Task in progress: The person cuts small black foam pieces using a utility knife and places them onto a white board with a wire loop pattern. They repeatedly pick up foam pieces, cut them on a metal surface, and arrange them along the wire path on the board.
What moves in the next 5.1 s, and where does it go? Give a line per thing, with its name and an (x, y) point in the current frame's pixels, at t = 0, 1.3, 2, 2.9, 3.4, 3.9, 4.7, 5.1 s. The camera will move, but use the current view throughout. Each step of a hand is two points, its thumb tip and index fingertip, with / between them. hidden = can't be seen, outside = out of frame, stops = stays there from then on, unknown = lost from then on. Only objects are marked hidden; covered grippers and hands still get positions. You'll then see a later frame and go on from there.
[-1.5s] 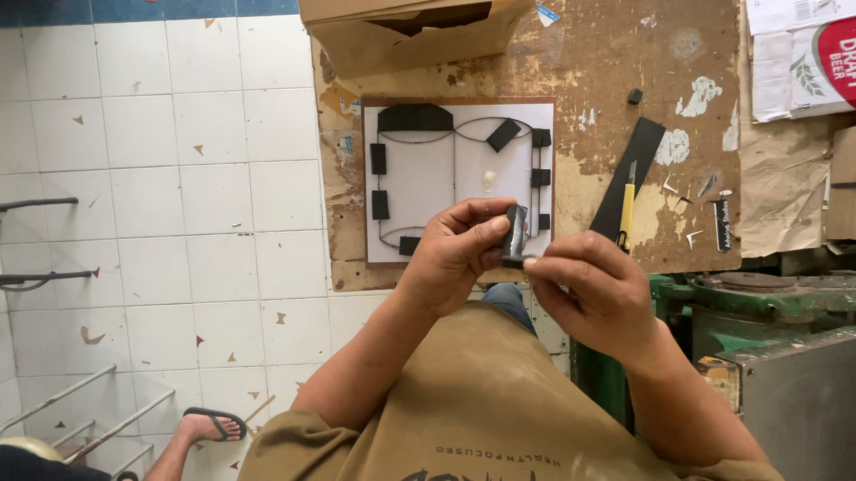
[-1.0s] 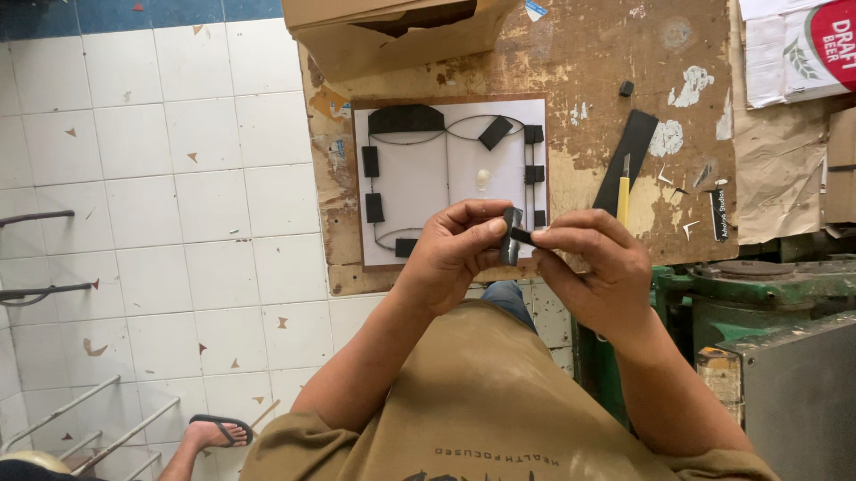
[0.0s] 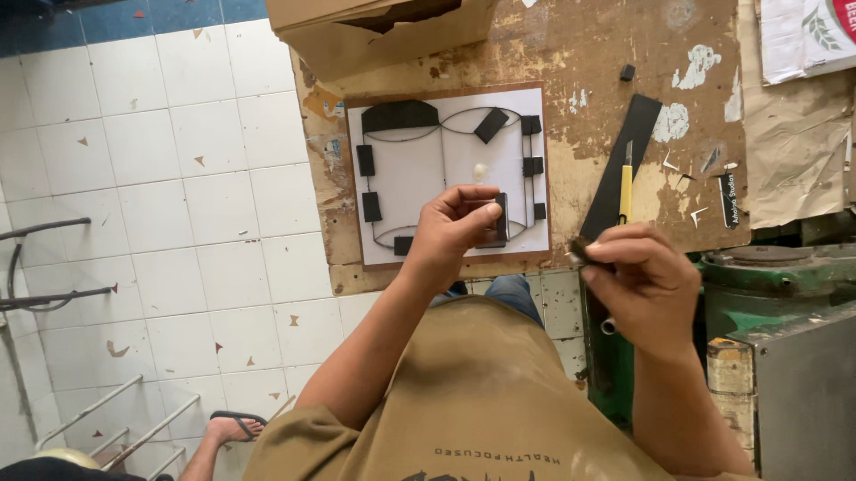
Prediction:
thin black glue applicator strip: (579, 249) (676, 245) (675, 246) (662, 248) (664, 241) (662, 245) (628, 231) (654, 219)
rectangular black foam block: (499, 218) (523, 203) (528, 202) (526, 216) (530, 216) (530, 218) hidden hidden
small black foam cube: (540, 211) (540, 211) (540, 211) (540, 211) (540, 211) (540, 211) (569, 210) (591, 210)
left hand: (496, 208)/(497, 193) (528, 206)/(525, 204) (532, 204)/(530, 202) (521, 218)/(525, 205) (526, 233)/(529, 203) (520, 231)/(526, 205) (538, 223)/(544, 215) (581, 217)/(584, 194)
right hand: (579, 270)/(590, 257) (675, 259)/(690, 249) (673, 259)/(688, 249) (660, 258)/(676, 247) (661, 256)/(674, 245) (661, 257)/(675, 246) (631, 245)/(634, 236) (652, 229)/(675, 218)

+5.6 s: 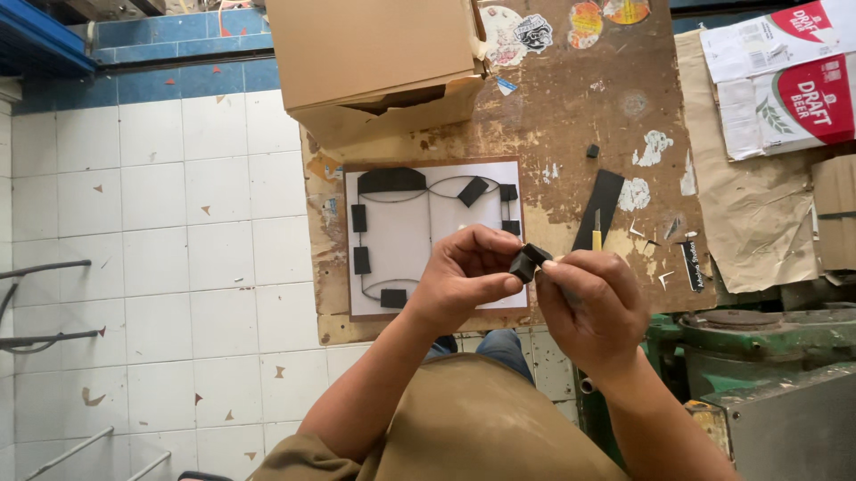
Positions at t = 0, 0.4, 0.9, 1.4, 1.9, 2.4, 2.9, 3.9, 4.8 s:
thin black glue applicator strip: (538, 255) (531, 278) (519, 273) (527, 268) (514, 271) (509, 302) (514, 277) (516, 261) (504, 303)
small black foam cube: (523, 267) (505, 259) (501, 276) (501, 283) (499, 284) (494, 283) (496, 294) (501, 278) (492, 264)
left hand: (517, 287)/(513, 249) (501, 282)/(496, 244) (496, 298)/(497, 256) (497, 306)/(497, 263) (495, 307)/(491, 269) (492, 306)/(488, 272) (486, 304)/(490, 275) (488, 283)/(496, 257) (472, 266)/(489, 253)
right hand: (539, 268)/(545, 263) (533, 288)/(534, 296) (523, 287)/(522, 291) (530, 285)/(533, 291) (514, 286)/(514, 290) (517, 316)/(515, 326) (524, 286)/(527, 292) (521, 275)/(528, 280) (515, 311)/(507, 321)

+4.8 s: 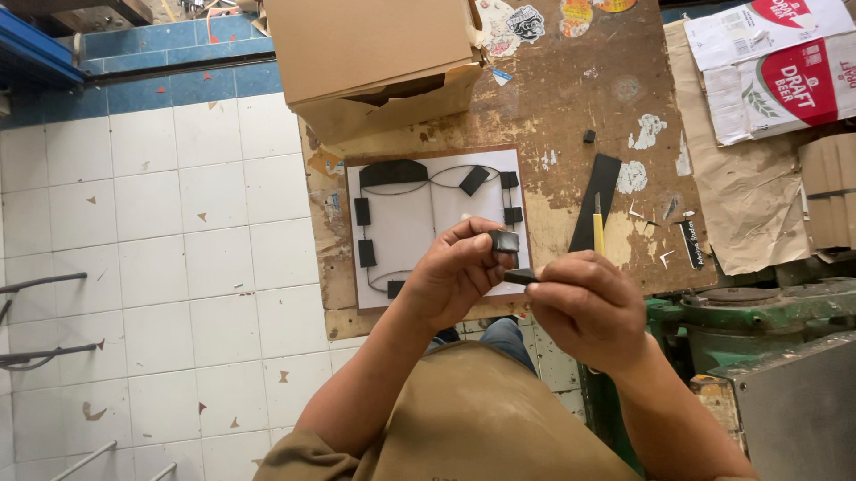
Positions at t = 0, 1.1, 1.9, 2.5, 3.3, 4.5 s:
thin black glue applicator strip: (520, 277) (653, 299) (644, 293) (633, 289) (623, 284) (585, 264)
small black foam cube: (504, 242) hidden (523, 264) stops
left hand: (485, 245)/(500, 233) (519, 270)/(525, 260) (516, 280)/(530, 252) (520, 278)/(518, 260) (512, 276)/(521, 269) (448, 297)/(448, 275)
right hand: (532, 284)/(525, 293) (650, 311)/(663, 312) (642, 301)/(655, 302) (633, 298)/(644, 299) (623, 291)/(634, 293) (591, 276)/(594, 270)

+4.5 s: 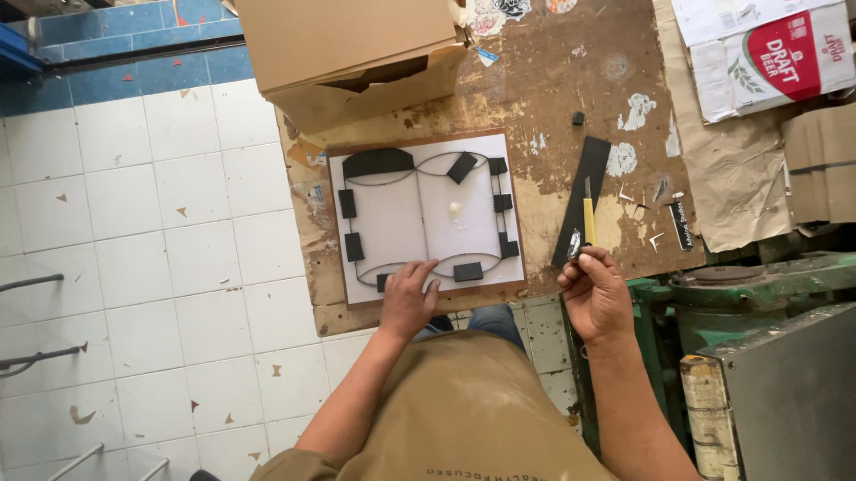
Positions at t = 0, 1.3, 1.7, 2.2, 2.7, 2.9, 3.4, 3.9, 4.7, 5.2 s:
thin black glue applicator strip: (575, 246) (642, 210) (657, 199) (652, 199) (661, 138) (638, 129) (581, 186) (529, 190) (520, 210) (511, 208)
small black foam cube: (578, 118) (578, 118) (578, 118) (589, 123) (606, 132) (608, 151) (535, 207) (512, 208) (498, 213) (500, 216)
left hand: (438, 284)/(437, 261) (493, 137)/(489, 131) (555, 123)/(563, 125) (584, 125)/(578, 119) (607, 139)/(603, 124) (612, 165)/(602, 146) (532, 206)/(531, 192) (508, 214)/(504, 192) (496, 225)/(491, 201) (501, 225)/(497, 203)
right hand: (581, 257)/(584, 252) (648, 220)/(652, 213) (661, 211)/(667, 204) (658, 208)/(662, 202) (660, 152)/(674, 141) (634, 147)/(652, 137) (584, 197)/(596, 193) (531, 205)/(539, 201) (525, 226)/(531, 223) (513, 227)/(518, 226)

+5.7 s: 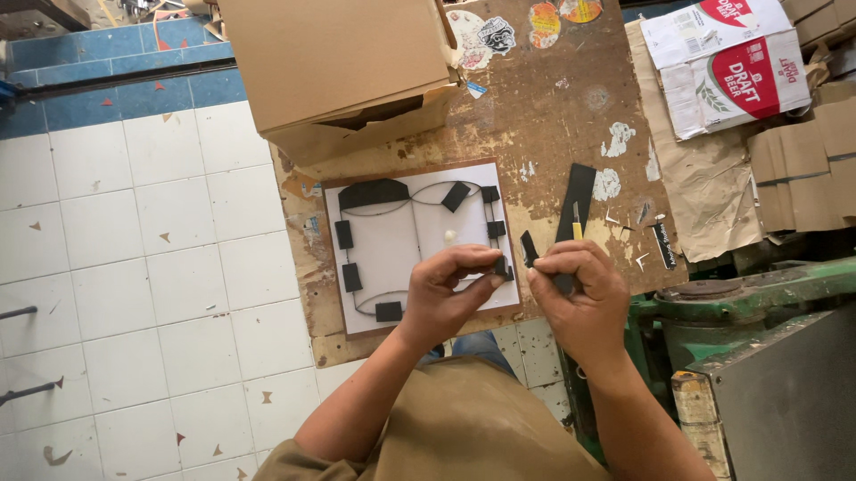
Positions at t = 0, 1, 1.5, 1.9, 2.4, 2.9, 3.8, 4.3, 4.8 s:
thin black glue applicator strip: (528, 249) (575, 283) (619, 268) (610, 241) (603, 240) (602, 238) (603, 249) stops
small black foam cube: (502, 267) (463, 212) (487, 179) (484, 186) stops
left hand: (500, 277)/(493, 254) (464, 213)/(464, 200) (485, 183)/(494, 172) (485, 189)/(490, 181) (482, 186)/(491, 185) (482, 183)/(489, 182) (468, 186)/(486, 194) (467, 182)/(491, 186) (477, 174)/(488, 179)
right hand: (528, 270)/(535, 269) (574, 300)/(581, 301) (620, 282)/(628, 280) (611, 257)/(620, 252) (606, 253)/(613, 250) (604, 251)/(611, 247) (605, 261)/(612, 258) stops

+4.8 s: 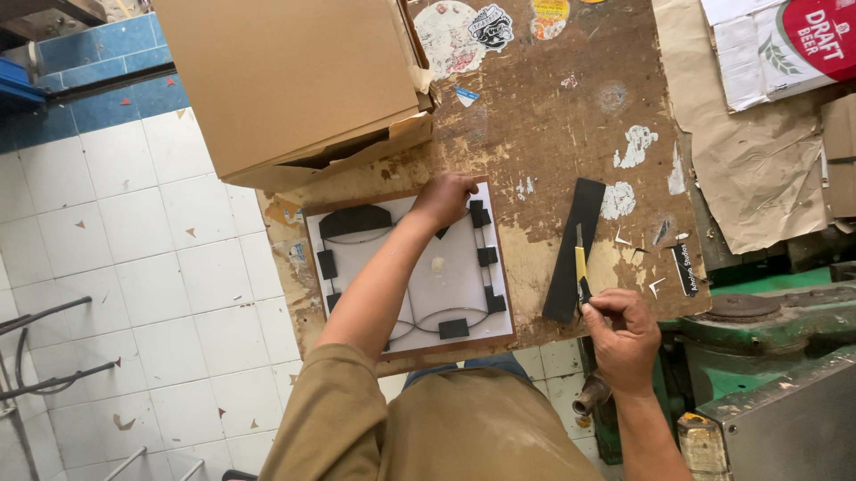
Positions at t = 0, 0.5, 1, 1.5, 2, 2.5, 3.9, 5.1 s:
thin black glue applicator strip: (584, 290) (588, 290) (596, 287) (596, 283) (592, 282) (593, 285) (615, 296) (585, 325)
left hand: (464, 191)/(477, 194) (473, 192)/(479, 193) (472, 198)/(482, 206) (471, 199)/(482, 200) (479, 205)/(481, 202) (479, 207)/(482, 207) (464, 305)/(469, 288) (474, 392)/(475, 381)
right hand: (587, 305)/(593, 304) (590, 305)/(598, 303) (598, 304)/(606, 302) (598, 298)/(606, 296) (595, 296)/(605, 296) (594, 297)/(604, 297) (618, 308)/(626, 307) (595, 335)/(597, 331)

